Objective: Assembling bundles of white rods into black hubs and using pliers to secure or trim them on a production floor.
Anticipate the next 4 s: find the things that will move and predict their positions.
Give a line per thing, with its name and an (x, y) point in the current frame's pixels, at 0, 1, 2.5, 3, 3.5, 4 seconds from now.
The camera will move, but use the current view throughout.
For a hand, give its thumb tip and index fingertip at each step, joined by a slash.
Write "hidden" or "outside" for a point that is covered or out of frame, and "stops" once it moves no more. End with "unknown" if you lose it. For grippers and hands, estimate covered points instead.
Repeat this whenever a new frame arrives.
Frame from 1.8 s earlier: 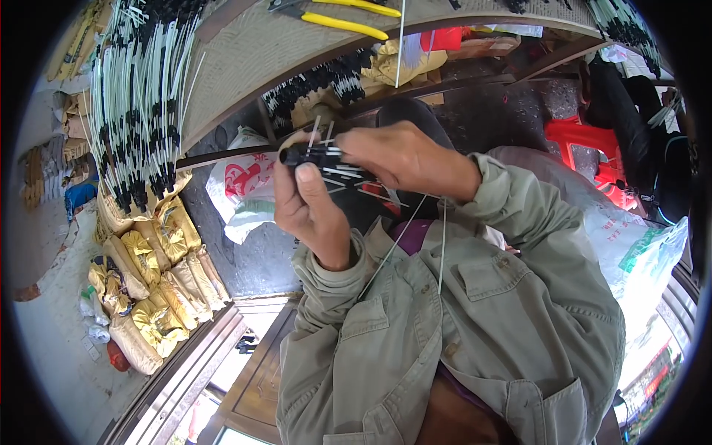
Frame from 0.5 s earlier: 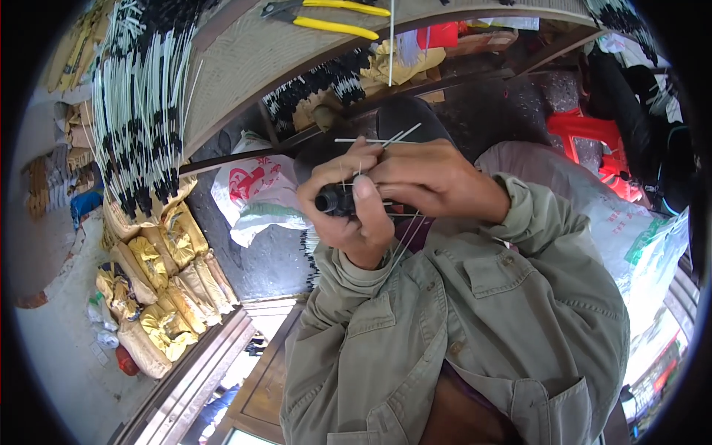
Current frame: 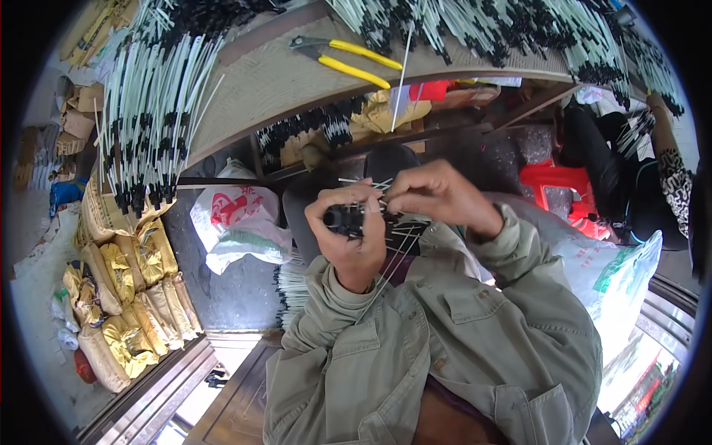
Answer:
yellow-handled pliers: (339, 58) (306, 231) (323, 234) (340, 257) (354, 259) (345, 233)
bundle of white rods with black hub: (363, 219) (259, 274) (274, 274) (281, 281) (282, 281) (287, 270)
left hand: (367, 198)/(342, 194) (274, 254)/(245, 253) (294, 267)/(266, 241) (325, 298)/(293, 250) (324, 308)/(302, 253) (330, 283)/(295, 241)
right hand: (393, 203)/(393, 197) (331, 223)/(313, 216) (356, 256)/(351, 222) (381, 254)/(337, 228) (405, 269)/(362, 245) (384, 218)/(347, 209)

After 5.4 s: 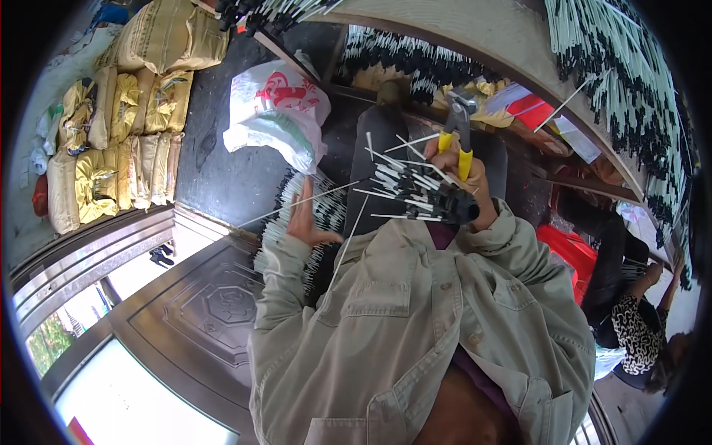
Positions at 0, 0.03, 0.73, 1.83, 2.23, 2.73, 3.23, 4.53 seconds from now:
yellow-handled pliers: (457, 131) (455, 130) (393, 135) (448, 171) (452, 207) (461, 211) (451, 191) (469, 181)
bundle of white rods with black hub: (425, 194) (424, 195) (359, 195) (373, 183) (384, 198) (384, 192) (385, 186) (390, 184)
left hand: (341, 242)/(305, 180) (348, 242)/(310, 173) (394, 190)/(384, 157) (411, 181)/(398, 169) (414, 241)/(419, 177) (406, 248)/(418, 181) (412, 233)/(408, 168) (422, 220)/(407, 159)
right hand: (437, 180)/(429, 171) (434, 180)/(426, 170) (387, 178)/(384, 157) (483, 176)/(487, 154) (487, 243)/(465, 197) (512, 257)/(486, 199) (501, 234)/(480, 190) (499, 213)/(499, 184)

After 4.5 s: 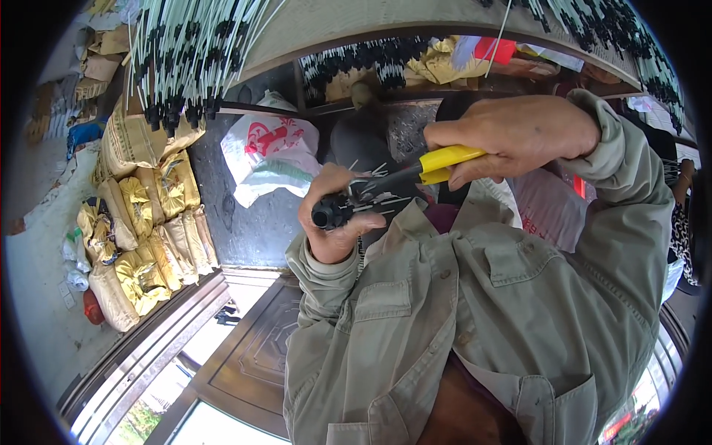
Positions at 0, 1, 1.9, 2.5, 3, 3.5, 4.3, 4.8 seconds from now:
yellow-handled pliers: (416, 174) (397, 151) (395, 147) (417, 168) (396, 168) (408, 191) (406, 196) (402, 193)
bundle of white rods with black hub: (347, 207) (334, 203) (339, 196) (346, 205) (337, 203) (343, 231) (342, 232) (344, 220)
left hand: (391, 227)/(354, 177) (343, 233)/(330, 165) (378, 231)/(342, 156) (371, 242)/(354, 173) (368, 228)/(337, 164) (358, 283)/(365, 201) (350, 274)/(356, 202) (371, 262)/(358, 186)
right hand: (459, 193)/(453, 160) (446, 145)/(428, 130) (461, 118)/(448, 107) (496, 171)/(459, 152) (465, 164)/(427, 143) (487, 187)/(458, 168) (478, 174)/(439, 166) (482, 177)/(446, 171)

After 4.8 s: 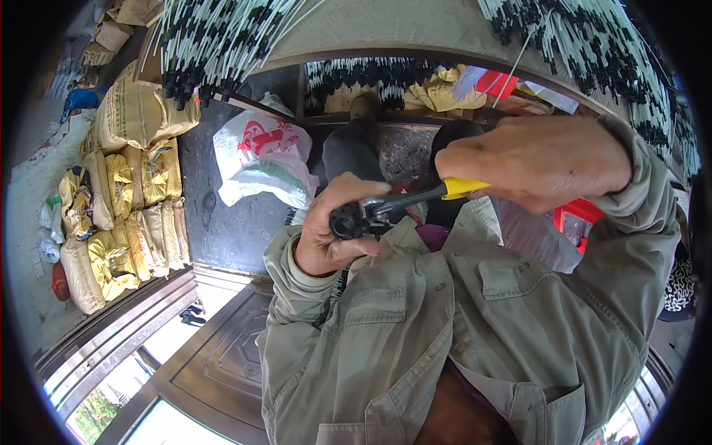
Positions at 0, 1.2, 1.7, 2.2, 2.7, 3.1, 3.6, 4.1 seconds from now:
yellow-handled pliers: (432, 195) (412, 43) stops
bundle of white rods with black hub: (356, 220) (392, 217) (388, 227) (384, 253) (396, 252) (379, 239) stops
left hand: (378, 265)/(374, 190) (330, 202)/(341, 181) (357, 220)/(361, 210) (352, 260)/(357, 240) (380, 272)/(388, 256) (367, 251)/(364, 241) (365, 247)/(363, 240) (353, 236)/(366, 233)
right hand: (490, 194)/(461, 184) (398, 228)/(382, 204) (417, 226)/(418, 227) (439, 275)/(447, 263) (428, 258)/(435, 251) (393, 234)/(401, 228) (391, 233)/(396, 227) (393, 239)/(393, 238)

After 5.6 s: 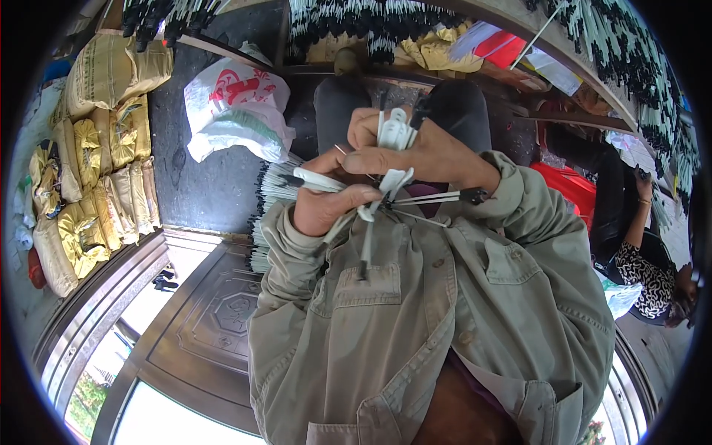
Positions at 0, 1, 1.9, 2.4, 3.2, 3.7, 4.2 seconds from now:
bundle of white rods with black hub: (378, 189) (368, 209) (361, 189) (367, 182) (387, 194) stops
black plastic tubular hub: hidden hidden hidden hidden (375, 117) (397, 187) (386, 182)
left hand: (370, 184)/(363, 177) (338, 198)/(356, 207) (352, 213)/(360, 187) (367, 201)/(378, 172) (380, 212)/(389, 183) (391, 212)/(396, 175) (393, 202)/(373, 181)
right hand: (357, 163)/(384, 162) (376, 212)/(370, 185) outside outside (390, 134)/(350, 52) (425, 190)/(395, 144) (399, 182)/(400, 173)

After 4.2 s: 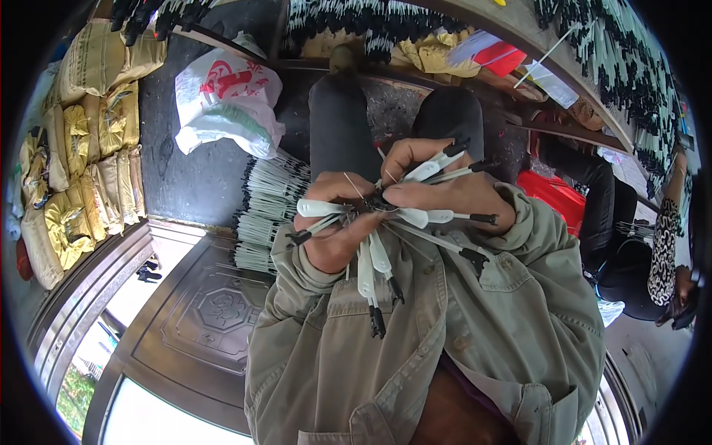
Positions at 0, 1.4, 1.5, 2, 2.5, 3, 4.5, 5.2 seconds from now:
yellow-handled pliers: (498, 2) (498, 2) (498, 2) (498, 2) (498, 2) (498, 2) hidden outside
bundle of white rods with black hub: (380, 214) (383, 231) (382, 232) (386, 235) (385, 236) (365, 150) (356, 231) (367, 146)
black plastic tubular hub: (378, 198) (387, 221) (387, 224) (392, 227) (388, 230) (375, 126) (352, 232) (367, 157)
left hand: (384, 217)/(365, 195) (369, 239)/(371, 208) (365, 241)/(370, 211) (372, 229)/(372, 216) (361, 224)/(361, 219) (246, 187)/(228, 145) (386, 251)/(370, 209) (387, 168)/(379, 154)
right hand: (392, 200)/(393, 189) (404, 235)/(395, 203) (405, 238)/(396, 207) (412, 237)/(400, 212) (403, 236)/(386, 191) (373, 151)/(380, 122) (377, 228)/(377, 214) outside

